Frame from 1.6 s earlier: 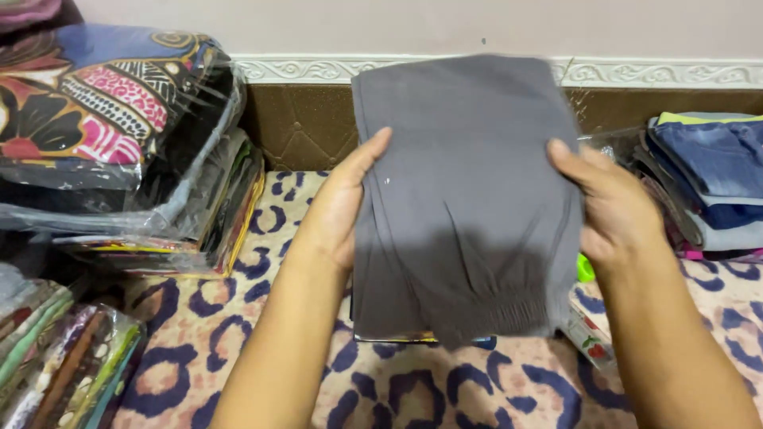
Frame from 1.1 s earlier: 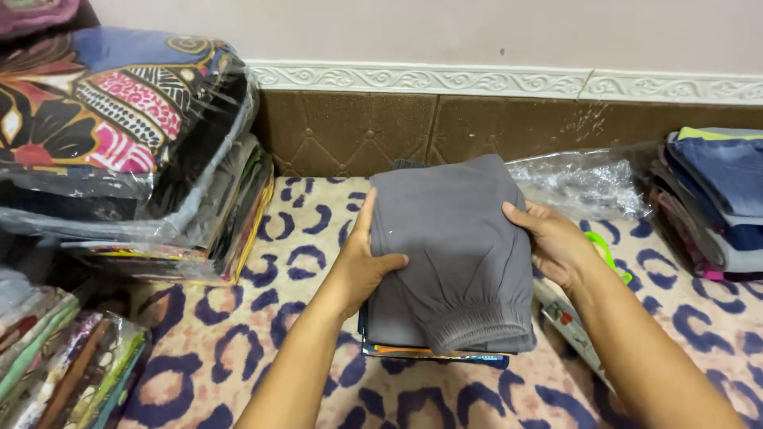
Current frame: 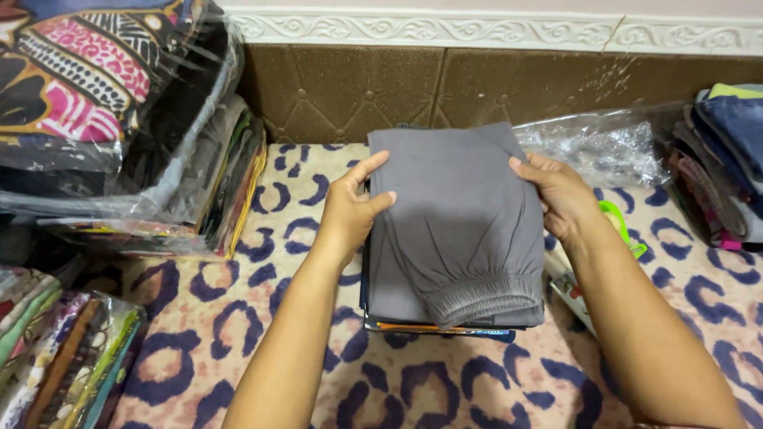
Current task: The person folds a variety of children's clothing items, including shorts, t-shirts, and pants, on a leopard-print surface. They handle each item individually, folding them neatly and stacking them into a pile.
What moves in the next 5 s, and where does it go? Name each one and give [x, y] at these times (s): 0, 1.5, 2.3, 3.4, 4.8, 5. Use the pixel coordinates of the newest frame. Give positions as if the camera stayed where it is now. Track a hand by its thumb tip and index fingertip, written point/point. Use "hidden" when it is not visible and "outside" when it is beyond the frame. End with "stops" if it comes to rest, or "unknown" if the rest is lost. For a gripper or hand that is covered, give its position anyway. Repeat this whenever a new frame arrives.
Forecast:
clear spray bottle with cherry label: [572, 302] [573, 304] [566, 237] [579, 262] [580, 310] [580, 310]
denim shorts with cartoon car patch: [737, 127] [737, 127] [737, 127] [737, 127] [737, 127] outside
left hand: [393, 201]/[384, 154] [310, 211]/[308, 200] [320, 221]/[311, 204] stops
right hand: [510, 160]/[509, 166] [549, 305]/[548, 253] [555, 232]/[564, 192] [554, 249]/[582, 206] [749, 193]/outside outside

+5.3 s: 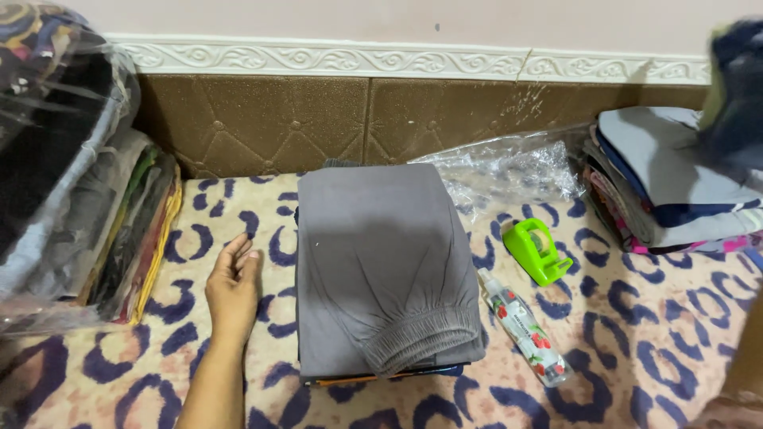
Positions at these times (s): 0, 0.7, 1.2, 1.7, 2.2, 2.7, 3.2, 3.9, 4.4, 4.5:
clear spray bottle with cherry label: [526, 330] [526, 330] [526, 330] [526, 330] [526, 330] [526, 330] [526, 330] [558, 321] [531, 300] [527, 305]
denim shorts with cartoon car patch: [674, 141] [597, 147] [386, 280] [367, 283] [382, 279] [390, 277] [394, 263] stops
left hand: [255, 257]/[246, 239] [344, 134]/[444, 161] [336, 273]/[318, 208] [339, 290]/[335, 208] [339, 279]/[327, 212] [411, 209]/[377, 134] [376, 197]/[352, 152] [261, 265]/[228, 236] [269, 268]/[239, 240] [270, 268]/[240, 240]

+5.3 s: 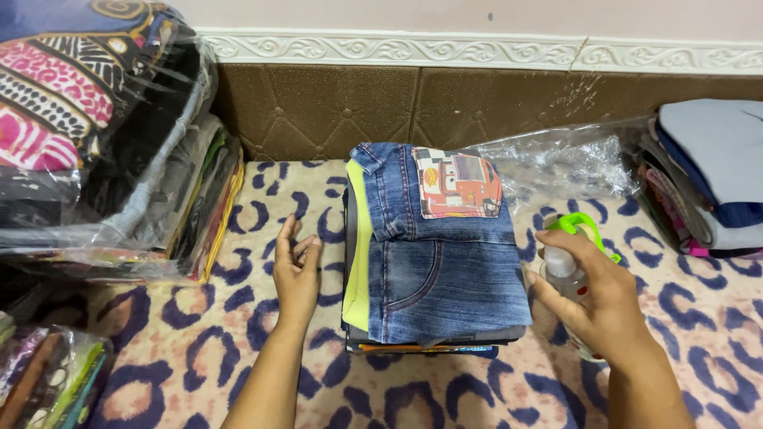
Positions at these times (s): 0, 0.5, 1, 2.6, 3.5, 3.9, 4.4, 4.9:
clear spray bottle with cherry label: [571, 296] [578, 288] [576, 317] stops
light gray shorts: [718, 149] [718, 149] [718, 149] [591, 129] [433, 236] [434, 247] [437, 238] [447, 254]
left hand: [319, 244]/[293, 217] [319, 245]/[293, 218] [322, 248]/[299, 222] [500, 176]/[452, 154] [361, 252]/[340, 196] [358, 215]/[351, 178] [368, 211]/[367, 170] [434, 185]/[426, 146]
right hand: [534, 287]/[546, 238] [540, 272]/[562, 216] [692, 207]/[735, 173] [711, 56]/[665, 48] [544, 281]/[540, 263] [534, 227]/[524, 207] [505, 207]/[498, 177] [457, 167]/[450, 137]

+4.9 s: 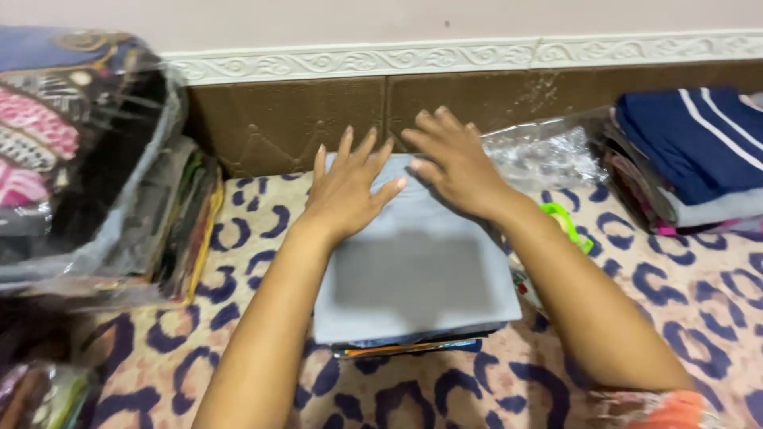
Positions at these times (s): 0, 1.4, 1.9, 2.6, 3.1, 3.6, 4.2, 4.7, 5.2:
clear spray bottle with cherry label: [525, 290] [537, 276] [545, 281] [518, 247] [530, 266] [541, 311] stops
navy shorts with white stripes: [697, 141] [697, 141] [697, 141] [697, 141] [697, 141] [697, 141] [701, 110] [683, 137] [591, 286]
left hand: [396, 184]/[386, 148] [288, 246]/[287, 208] [298, 251]/[276, 222] [299, 250]/[278, 223] [295, 252]/[275, 225] [297, 255]/[279, 227] [290, 253]/[271, 226] [298, 241]/[247, 180] [447, 253]/[450, 231]
right hand: [418, 166]/[408, 137] [529, 266]/[528, 206] [524, 268]/[549, 215] [505, 240]/[497, 210] [511, 267]/[507, 215] [666, 185]/[699, 159] outside unknown

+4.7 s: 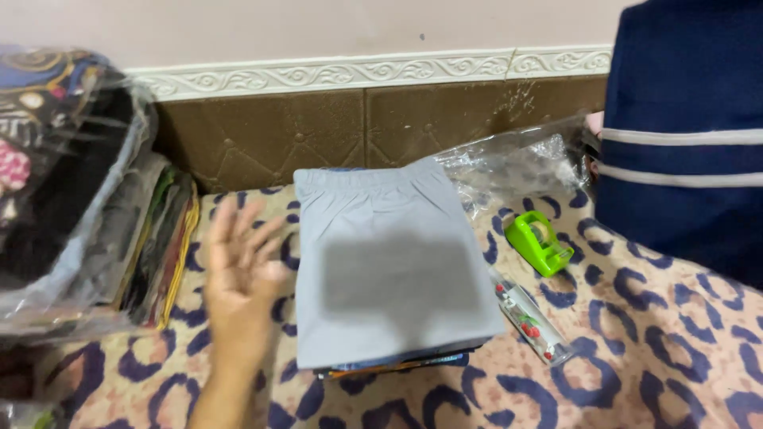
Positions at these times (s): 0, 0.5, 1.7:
navy shorts with white stripes: [666, 159] [582, 311] [421, 304]
left hand: [289, 263]/[236, 201] [441, 279]/[443, 254] [395, 260]/[360, 207]

